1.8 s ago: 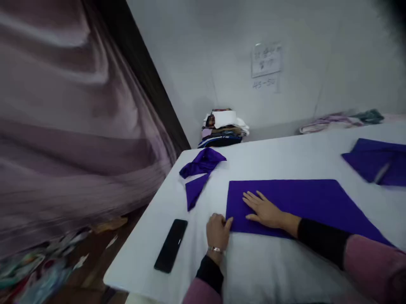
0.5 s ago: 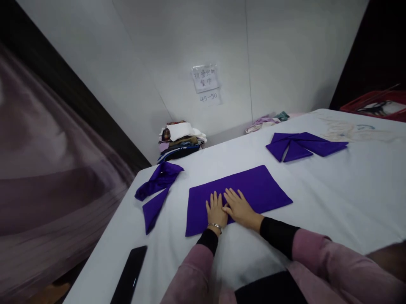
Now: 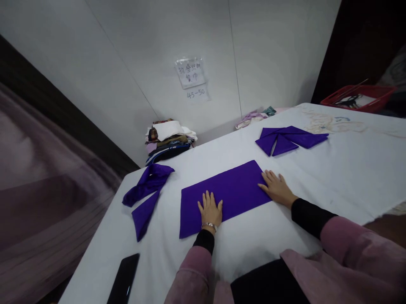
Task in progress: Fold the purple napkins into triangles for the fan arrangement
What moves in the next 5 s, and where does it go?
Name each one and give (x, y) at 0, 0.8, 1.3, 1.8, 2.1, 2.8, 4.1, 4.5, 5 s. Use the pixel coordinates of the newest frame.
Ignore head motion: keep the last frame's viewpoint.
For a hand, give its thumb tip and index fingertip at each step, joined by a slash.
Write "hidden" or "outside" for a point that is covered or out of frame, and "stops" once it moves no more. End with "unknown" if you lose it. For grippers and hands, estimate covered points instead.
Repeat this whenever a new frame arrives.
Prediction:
purple cloth napkin: (224, 194) (224, 194) (224, 194) (224, 194) (226, 196) (227, 205) (245, 198) (248, 191) (248, 190)
left hand: (220, 202)/(212, 193) (233, 198)/(223, 190) (182, 219)/(172, 216) (186, 218)/(176, 215) (185, 218)/(183, 220) (194, 227)/(192, 223) (213, 217)/(213, 219) (238, 217)/(239, 215) (247, 223)/(249, 217)
right hand: (259, 186)/(261, 174) (261, 185)/(262, 174) (262, 185)/(263, 174) (246, 204)/(242, 188) (241, 217)/(237, 199) (194, 252)/(186, 223) (228, 199)/(225, 197) (265, 186)/(265, 182) (272, 184)/(270, 176)

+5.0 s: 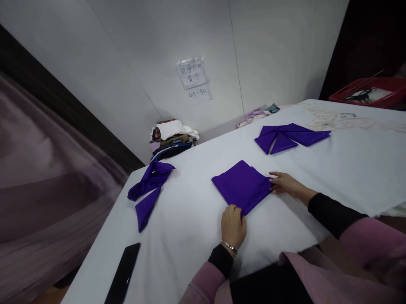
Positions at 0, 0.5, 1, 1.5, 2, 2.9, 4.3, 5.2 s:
purple cloth napkin: (243, 187) (243, 186) (242, 187) (242, 187) (240, 195) (242, 199) stops
left hand: (241, 218)/(243, 213) (235, 221)/(240, 219) (234, 218)/(239, 217) (237, 220)/(240, 218) (210, 216)/(213, 214) (215, 219)/(217, 214) (214, 218)/(217, 214) (232, 215)/(224, 203)
right hand: (267, 181)/(267, 173) (272, 186)/(268, 177) (268, 184)/(263, 176) (272, 185)/(268, 178) (268, 218)/(257, 202) (236, 181)/(233, 171) (262, 177)/(253, 174) (201, 213)/(196, 203)

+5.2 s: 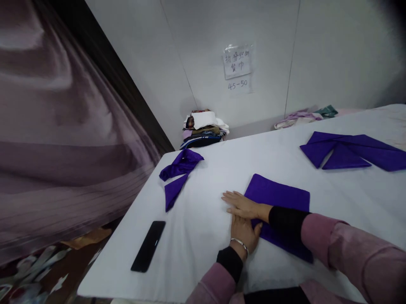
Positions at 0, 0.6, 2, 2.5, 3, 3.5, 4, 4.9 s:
left hand: (259, 225)/(250, 208) (262, 226)/(248, 208) (261, 189)/(255, 179) (261, 190)/(252, 180) (264, 192)/(257, 181) (265, 193)/(258, 181) (268, 193)/(259, 182) unknown
right hand: (227, 213)/(221, 199) (236, 185)/(233, 175) (251, 200)/(246, 185) (273, 195)/(270, 182) (295, 194)/(294, 190) (296, 190)/(296, 192) (286, 195)/(283, 183) (292, 198)/(296, 183)

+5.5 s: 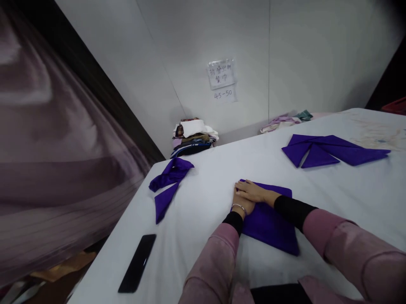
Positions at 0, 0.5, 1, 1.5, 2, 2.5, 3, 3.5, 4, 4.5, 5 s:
left hand: (256, 195)/(253, 182) (258, 196)/(253, 183) (257, 213)/(242, 196) (256, 241)/(236, 219) (237, 205)/(235, 205) (250, 208)/(238, 196) (251, 209)/(239, 196) (251, 210)/(239, 198) (251, 209)/(239, 197) (251, 209)/(239, 195) (254, 234)/(236, 213)

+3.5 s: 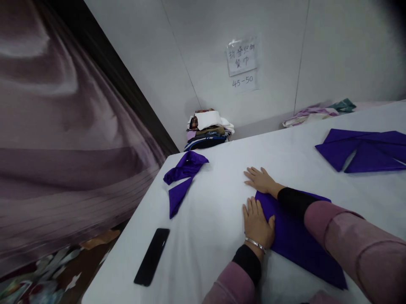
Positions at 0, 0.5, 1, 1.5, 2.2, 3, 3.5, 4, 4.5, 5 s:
purple cloth napkin: (296, 231) (296, 231) (296, 231) (296, 231) (296, 231) (296, 231) (296, 231) (296, 231) (296, 231) (278, 220)
left hand: (274, 216)/(258, 200) (273, 215)/(258, 200) (273, 215)/(259, 197) (277, 246)/(254, 218) (262, 247)/(249, 227) (281, 238)/(261, 212) (277, 240)/(261, 214) (279, 238)/(260, 213) (263, 216)/(252, 203) (244, 211)/(242, 211)
right hand: (245, 182)/(243, 173) (252, 168)/(252, 162) (242, 190)/(239, 181) stops

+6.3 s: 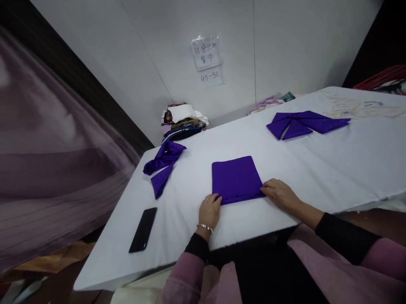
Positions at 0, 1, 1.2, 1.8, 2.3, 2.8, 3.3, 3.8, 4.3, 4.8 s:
left hand: (217, 203)/(224, 198) (223, 205)/(229, 198) (228, 204)/(234, 199) (227, 206)/(233, 200) (228, 207)/(235, 199) (235, 213)/(233, 199) (236, 213)/(234, 199) (262, 214)/(253, 192) (262, 213)/(250, 192) (243, 226)/(227, 205)
right hand: (264, 190)/(259, 193) (264, 196)/(261, 200) (264, 196)/(260, 199) (268, 185)/(264, 186) (242, 232)/(233, 207) (245, 229)/(236, 205) (267, 206)/(258, 189) (265, 206)/(258, 189) (260, 210)/(249, 193) (260, 211)/(250, 194)

